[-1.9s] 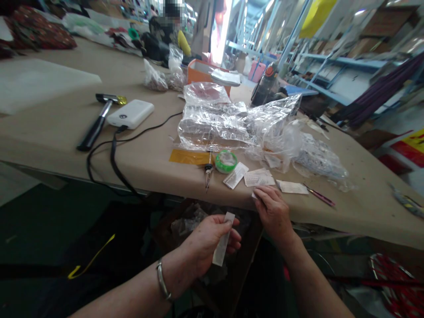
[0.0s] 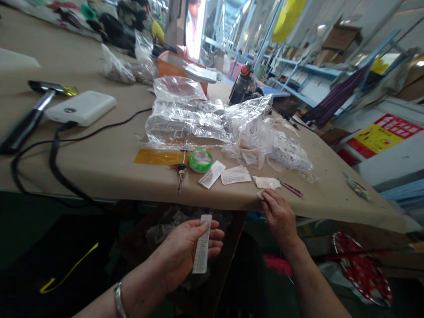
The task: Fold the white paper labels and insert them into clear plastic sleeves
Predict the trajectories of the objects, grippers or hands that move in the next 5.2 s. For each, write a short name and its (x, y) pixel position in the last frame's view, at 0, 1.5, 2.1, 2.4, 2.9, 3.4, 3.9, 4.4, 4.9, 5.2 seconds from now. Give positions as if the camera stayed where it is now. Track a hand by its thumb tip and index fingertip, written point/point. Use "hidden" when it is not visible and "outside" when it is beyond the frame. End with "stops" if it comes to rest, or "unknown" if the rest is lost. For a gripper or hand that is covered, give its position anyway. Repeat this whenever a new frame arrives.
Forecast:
white paper label set: (202, 244) (196, 253) (193, 262) (192, 264) (181, 253) (172, 240) (175, 209) (177, 205) (178, 202) (175, 211)
left hand: (213, 224)/(215, 226) (212, 227)/(214, 236) (210, 243)/(209, 256) (212, 243)/(209, 256) (198, 231)/(197, 242) (184, 223)/(184, 239) (172, 206)/(178, 213) (172, 202)/(177, 211) (173, 199)/(178, 208) (171, 207)/(177, 215)
right hand: (262, 202)/(260, 192) (207, 224)/(208, 221) (207, 250)/(194, 234) (203, 248)/(196, 237) (197, 234)/(194, 215) (183, 218)/(186, 222) (180, 205)/(181, 209) (182, 201)/(181, 205) (182, 198)/(182, 202) (187, 206)/(187, 202)

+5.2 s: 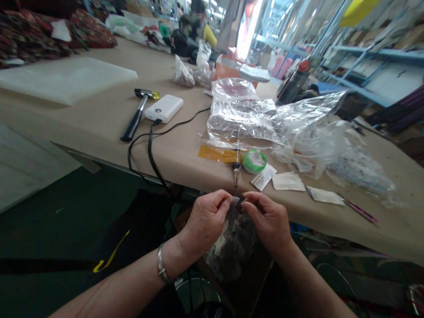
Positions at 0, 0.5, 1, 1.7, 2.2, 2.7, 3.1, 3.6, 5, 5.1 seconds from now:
white paper label set: hidden (264, 182) (257, 210) (259, 222) (261, 226) (265, 225) (259, 227) (260, 230) (258, 245) (257, 245)
white paper label: hidden hidden hidden (288, 200) (266, 210) hidden hidden hidden hidden hidden
white paper label: hidden hidden hidden hidden hidden hidden (329, 195) (311, 207) hidden hidden
left hand: (232, 199)/(235, 208) (233, 210)/(237, 210) (264, 203)/(266, 206) (266, 210)/(271, 213) (275, 218)/(277, 220) (275, 216)/(277, 217) (268, 214)/(271, 217) (267, 216)/(271, 220) (273, 232)/(276, 244) (274, 232)/(275, 244)
right hand: (245, 202)/(244, 197) (265, 196)/(259, 188) (262, 225)/(256, 223) (287, 211)/(281, 207) (265, 240)/(258, 240) (267, 242)/(260, 236) (309, 209)/(320, 194) (311, 225)/(306, 219) (267, 223)/(270, 228) (268, 226)/(267, 224)

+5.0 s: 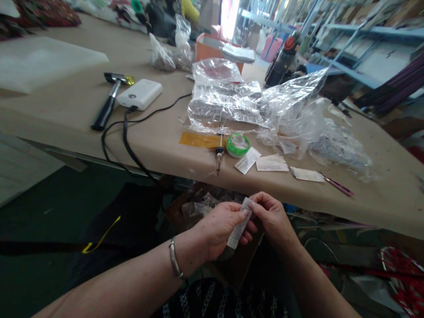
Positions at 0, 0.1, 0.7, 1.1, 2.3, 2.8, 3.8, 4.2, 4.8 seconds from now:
white paper label set: (239, 223) (238, 224) (240, 232) (230, 226) (215, 186) (216, 181) hidden hidden hidden
white paper label set: hidden hidden hidden hidden hidden hidden (245, 162) (245, 172) (245, 165)
left hand: (253, 211)/(255, 221) (254, 210)/(254, 221) (258, 218)/(254, 233) (244, 213)/(245, 221) (214, 182)/(218, 187) (213, 179)/(218, 186) (209, 188)/(212, 186) (236, 191)/(240, 198) (240, 175)/(251, 185)
right hand: (248, 204)/(252, 208) (249, 206)/(249, 205) (246, 224)/(238, 211) (239, 213)/(235, 197) (220, 184)/(219, 187) (221, 180)/(219, 184) (245, 179)/(243, 167) (249, 186)/(244, 184) (247, 175)/(245, 174)

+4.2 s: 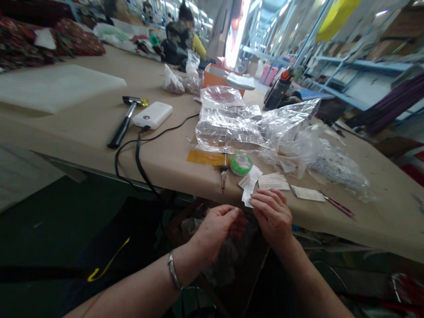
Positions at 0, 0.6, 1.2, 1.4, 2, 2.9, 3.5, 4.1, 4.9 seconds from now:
white paper label set: (249, 191) (249, 183) (247, 217) (245, 226) (246, 229) (245, 235) (245, 237) (241, 236) (248, 255)
white paper label: hidden hidden hidden (275, 181) (271, 202) hidden hidden hidden hidden
white paper label: hidden hidden hidden hidden hidden (312, 193) (313, 206) (249, 219) hidden
left hand: (241, 210)/(244, 216) (244, 194)/(255, 204) (255, 208)/(259, 211) (255, 213)/(258, 217) (255, 214)/(259, 218) (256, 220)/(260, 224) (256, 222)/(259, 226) (251, 222)/(253, 225) (265, 239)/(265, 257)
right hand: (253, 205)/(248, 203) (251, 193)/(249, 193) (253, 235)/(247, 230) (262, 203)/(268, 185) (272, 212)/(267, 210) (283, 217)/(290, 199) (311, 216)/(307, 212) (246, 251)/(239, 251) (259, 253)/(246, 229)

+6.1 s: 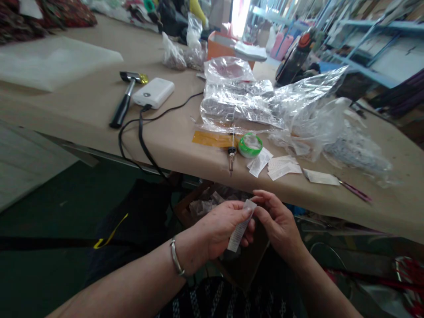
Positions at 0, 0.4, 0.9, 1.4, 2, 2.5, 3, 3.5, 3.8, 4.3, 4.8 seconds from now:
white paper label set: (241, 226) (234, 216) (230, 185) (229, 181) (229, 177) hidden hidden hidden hidden hidden hidden
white paper label set: hidden hidden hidden hidden hidden hidden (260, 162) (262, 172) (252, 201) (249, 208) (250, 210)
white paper label: hidden hidden hidden hidden hidden hidden hidden hidden hidden (281, 175) (254, 196)
left hand: (259, 208)/(257, 219) (248, 204)/(247, 217) (228, 183)/(233, 188) (226, 179)/(230, 186) (227, 176)/(230, 185) (217, 187)/(222, 183) (222, 198)/(228, 202) (250, 198)/(253, 205) (260, 191)/(262, 193) (259, 194)/(262, 196) (259, 195)/(261, 199)
right hand: (255, 208)/(253, 195) (242, 200)/(244, 204) (233, 184)/(232, 187) (234, 180)/(233, 184) (234, 178)/(234, 182) (255, 159)/(253, 155) (259, 175)/(258, 170) (264, 188)/(259, 186) (262, 215)/(255, 209) (281, 190)/(275, 187) (257, 224)/(249, 223)

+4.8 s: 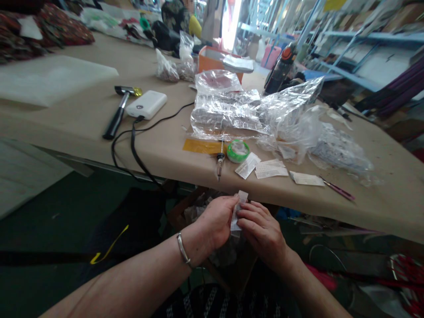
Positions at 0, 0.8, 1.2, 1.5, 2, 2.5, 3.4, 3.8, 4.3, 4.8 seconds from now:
white paper label set: (237, 213) (236, 216) (235, 218) (233, 215) (233, 215) (235, 233) (233, 237) (225, 227) (218, 217) (217, 191)
white paper label: hidden (304, 188) (245, 207) hidden hidden hidden hidden hidden hidden hidden
left hand: (247, 198)/(248, 202) (245, 203)/(246, 204) (247, 205)/(251, 203) (242, 206)/(243, 205) (242, 202)/(242, 205) (246, 216)/(251, 221) (252, 225)/(249, 236) (242, 213)/(240, 220) (231, 205)/(230, 216) (217, 188)/(221, 192)
right hand: (244, 226)/(237, 225) (303, 198)/(299, 190) (251, 222)/(244, 219) (237, 228)/(229, 227) (237, 230)/(228, 225) (243, 220)/(236, 209) (248, 230)/(235, 216) (238, 215)/(234, 198) (227, 201)/(229, 204) (220, 188)/(220, 191)

